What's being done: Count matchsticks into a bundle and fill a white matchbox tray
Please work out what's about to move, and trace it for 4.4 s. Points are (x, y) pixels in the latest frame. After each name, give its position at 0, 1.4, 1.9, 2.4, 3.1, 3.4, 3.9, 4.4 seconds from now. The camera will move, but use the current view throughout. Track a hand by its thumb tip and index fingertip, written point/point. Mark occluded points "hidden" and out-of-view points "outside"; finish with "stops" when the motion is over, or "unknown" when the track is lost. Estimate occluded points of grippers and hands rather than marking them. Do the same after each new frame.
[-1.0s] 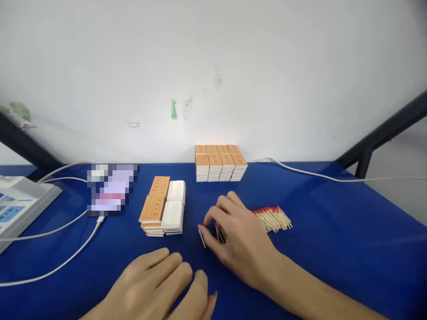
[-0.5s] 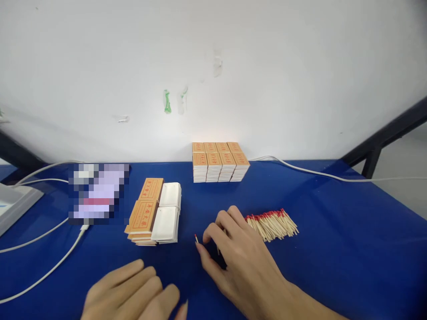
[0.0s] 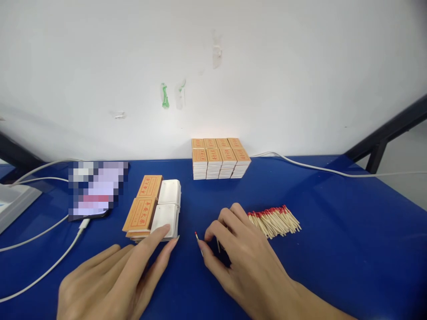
white matchbox tray: (164, 219) hidden hidden (192, 282) stops
right hand: (205, 234)/(209, 247) (205, 233)/(210, 249) (204, 235)/(208, 246) (214, 231)/(218, 246) (226, 234)/(224, 248) (221, 236)/(220, 248) (217, 237)/(216, 250) (218, 235)/(215, 247)

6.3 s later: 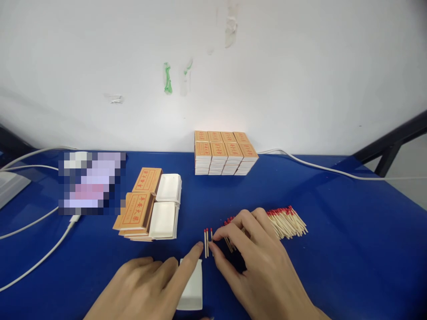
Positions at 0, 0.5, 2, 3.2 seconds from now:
left hand: (207, 306)/(204, 250) (209, 302)/(207, 245) (208, 308)/(210, 245) (205, 300)/(206, 241)
right hand: (220, 235)/(217, 244) (219, 234)/(215, 242) (239, 232)/(234, 246) (227, 230)/(229, 245)

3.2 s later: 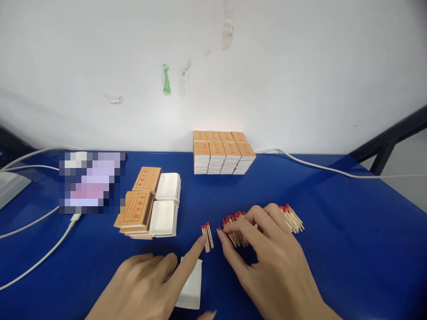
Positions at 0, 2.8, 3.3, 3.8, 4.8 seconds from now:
red-tipped matchstick: hidden (226, 232) (219, 232) (217, 236) (213, 238)
right hand: (226, 227)/(228, 242) (239, 227)/(233, 236) (231, 227)/(232, 243) (227, 235)/(226, 247) (230, 231)/(226, 243)

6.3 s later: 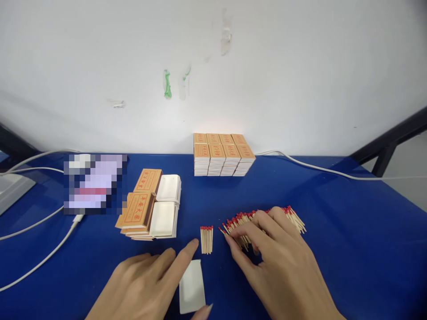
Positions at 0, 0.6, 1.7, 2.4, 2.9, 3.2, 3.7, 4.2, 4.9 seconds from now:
small bunch of matchsticks: (224, 234) (221, 236) (221, 236) (215, 242) stops
right hand: (239, 229)/(238, 244) (233, 232)/(239, 250) (231, 227)/(235, 243) (225, 230)/(225, 245) (221, 239)/(220, 244) (215, 250)/(221, 243) (237, 225)/(237, 239) (241, 228)/(238, 243) (235, 230)/(239, 247)

